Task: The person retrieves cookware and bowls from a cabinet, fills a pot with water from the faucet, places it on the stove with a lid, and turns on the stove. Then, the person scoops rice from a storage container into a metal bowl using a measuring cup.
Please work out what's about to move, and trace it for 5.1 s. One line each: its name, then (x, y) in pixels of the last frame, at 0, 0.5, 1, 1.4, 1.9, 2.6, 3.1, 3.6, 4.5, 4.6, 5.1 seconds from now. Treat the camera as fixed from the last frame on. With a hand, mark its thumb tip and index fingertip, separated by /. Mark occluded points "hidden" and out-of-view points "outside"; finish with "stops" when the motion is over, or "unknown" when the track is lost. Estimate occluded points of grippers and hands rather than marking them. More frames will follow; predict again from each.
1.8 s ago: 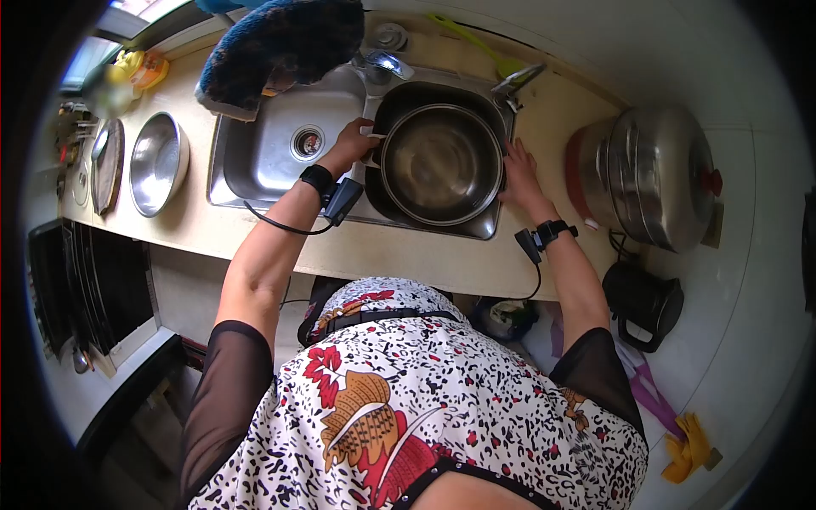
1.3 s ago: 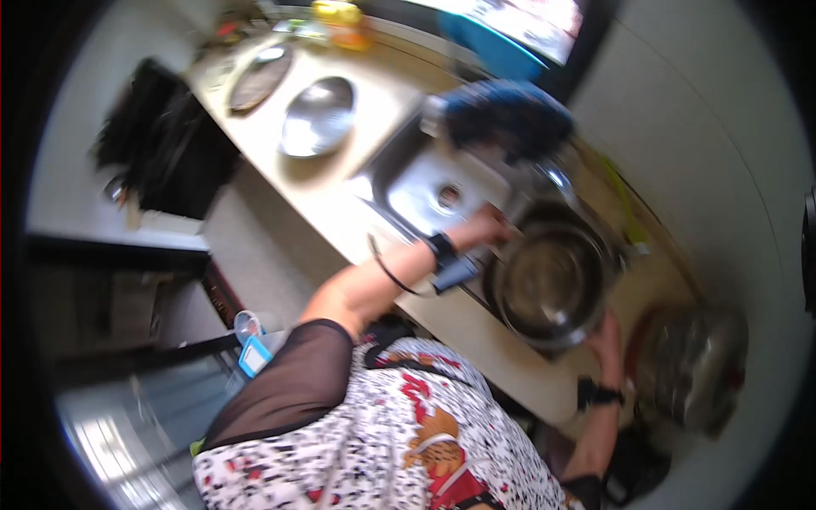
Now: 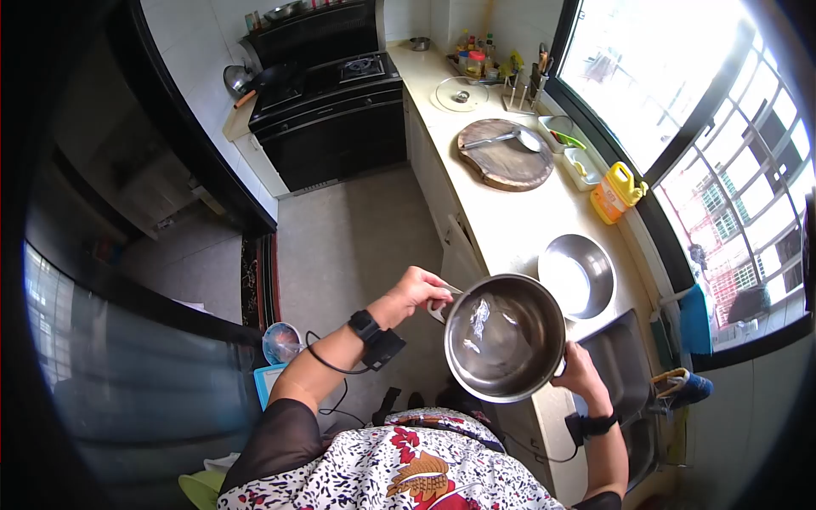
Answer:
steel two-handled pot: (505, 338) (404, 180) (356, 99) (353, 68) (354, 48) (354, 47) (355, 46) (355, 48) (356, 50) stops
left hand: (447, 293)/(449, 293) (343, 172)/(345, 174) (315, 98)/(316, 100) (319, 70)/(320, 71) (327, 51)/(328, 52) (328, 50)/(329, 51) (328, 48)/(329, 50) (326, 49)/(335, 55) (335, 53)/(338, 58) stops
right hand: (552, 379)/(560, 352) (466, 197)/(463, 176) (404, 108)/(402, 96) (390, 71)/(387, 65) (385, 48)/(381, 44) (381, 45)/(377, 43) (381, 45)/(378, 43) (381, 50)/(384, 49) (375, 46)/(375, 52) (374, 46)/(375, 52) (380, 64)/(379, 57)

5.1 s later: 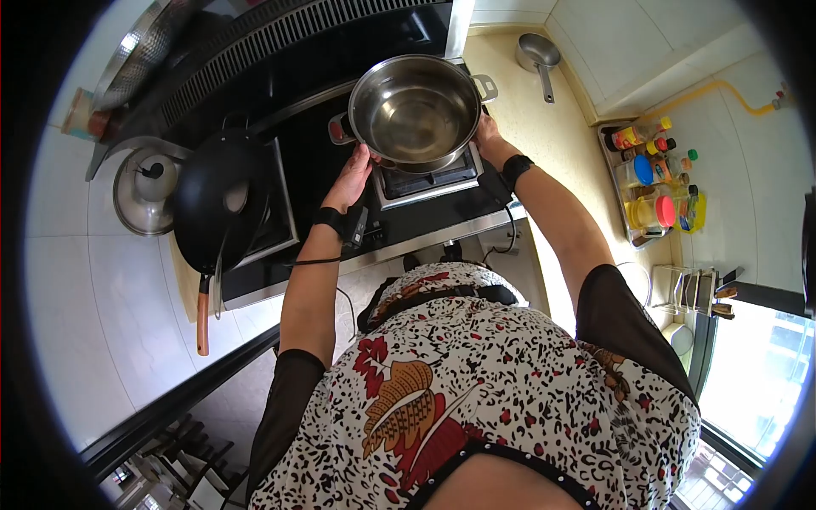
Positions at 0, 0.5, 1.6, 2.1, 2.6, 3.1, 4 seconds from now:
left hand: (362, 145)/(374, 150) (360, 155)/(360, 147) (377, 226)/(353, 175) unknown
right hand: (471, 137)/(467, 111) (499, 147)/(483, 153) (456, 237)/(443, 239) (455, 237)/(448, 237) (453, 237)/(450, 240) (450, 238)/(451, 245) (462, 239)/(451, 240)

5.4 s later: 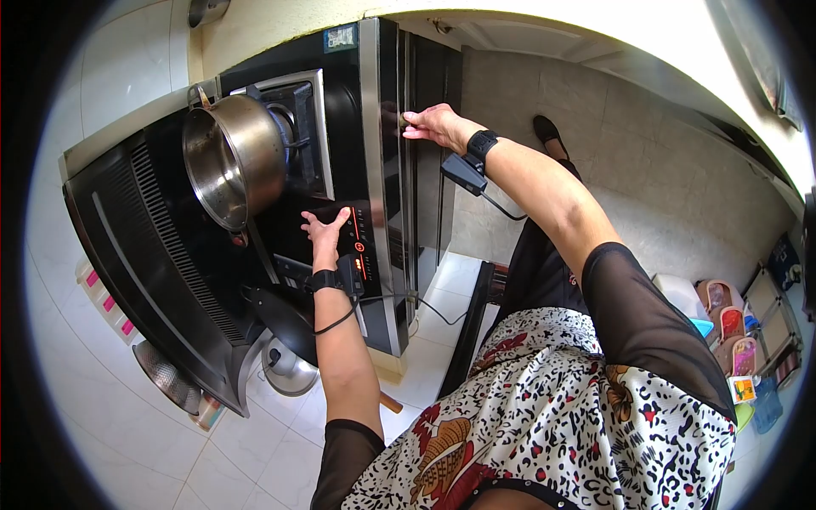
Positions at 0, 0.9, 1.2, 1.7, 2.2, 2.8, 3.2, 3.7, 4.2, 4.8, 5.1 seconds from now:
glass lid with red knob: outside outside outside outside outside (675, 26) (761, 298) (791, 363) hidden hidden hidden
right hand: (405, 112)/(405, 119) (404, 113)/(406, 120) (404, 113)/(406, 120) (430, 101)/(436, 116) outside (699, 89)/(689, 86) (749, 335)/(743, 323) (770, 382)/(772, 370) unknown

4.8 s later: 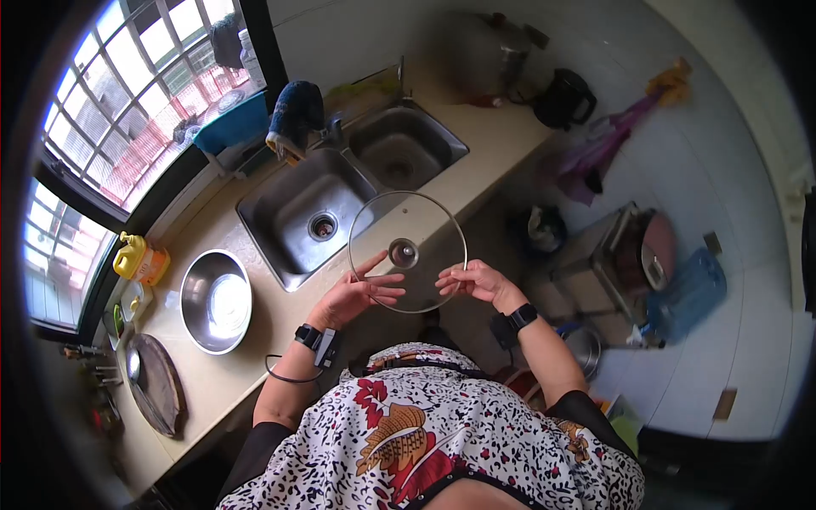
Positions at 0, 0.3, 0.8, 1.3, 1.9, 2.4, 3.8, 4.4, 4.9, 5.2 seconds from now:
glass lid with red knob: (407, 252) (414, 171) (415, 134) (420, 119) (415, 116) (400, 114) (401, 122) (415, 121) (421, 112) (419, 113)
left hand: (374, 289)/(388, 256) (395, 211)/(395, 187) (410, 158)/(400, 153) (420, 141)/(408, 140) (421, 145)/(408, 137) (409, 125)/(394, 120) (394, 145)/(390, 147) (406, 152)/(408, 149) (412, 150)/(416, 143) (411, 147)/(417, 148)
right hand: (455, 270)/(442, 273) (465, 170)/(462, 180) (444, 112)/(438, 104) (415, 99)/(408, 87) (427, 106)/(422, 104) (417, 115)/(411, 111) (419, 94)/(406, 95) (422, 120)/(407, 128) (429, 120)/(413, 114) (429, 115)/(413, 107)

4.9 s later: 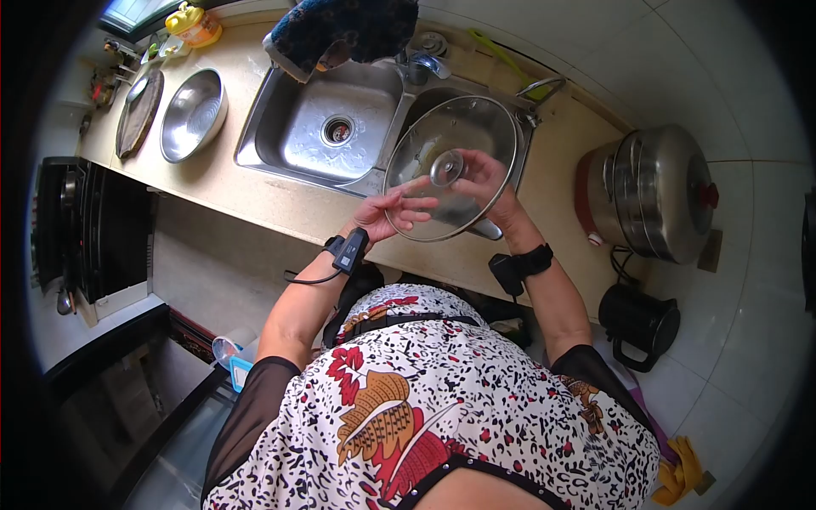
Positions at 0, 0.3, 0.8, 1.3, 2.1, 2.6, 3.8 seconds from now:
glass lid with red knob: (450, 168) (444, 167) (431, 181) (410, 198) (313, 225) (219, 249) (129, 260)
left hand: (395, 191)/(427, 182) (400, 186)/(428, 186) (386, 179)/(401, 169) (389, 218)/(420, 181) (286, 264)/(313, 202) (203, 291)/(216, 237) (121, 295)/(126, 252)
right hand: (454, 185)/(454, 155) (451, 184)/(454, 151) (455, 190)/(457, 166) (435, 202)/(432, 179) (350, 215)/(311, 202) (237, 235)/(226, 216) (135, 246)/(118, 231)

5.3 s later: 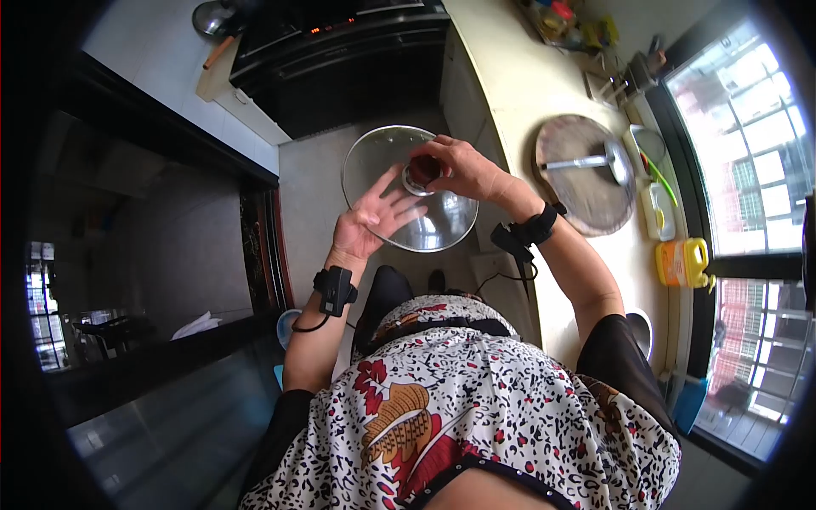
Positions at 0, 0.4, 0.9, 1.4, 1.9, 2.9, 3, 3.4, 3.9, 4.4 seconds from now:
glass lid with red knob: (411, 187) (369, 91) (345, 22) outside outside outside outside outside stops
left hand: (372, 221)/(406, 166) (328, 86)/(364, 64) (315, 2)/outside outside outside outside outside outside (388, 5)/(397, 10) (469, 28)/(474, 36)
right hand: (432, 185)/(413, 150) (386, 75)/(375, 54) (359, 4)/outside outside outside outside outside outside (450, 22)/(452, 24) (472, 81)/(481, 81)

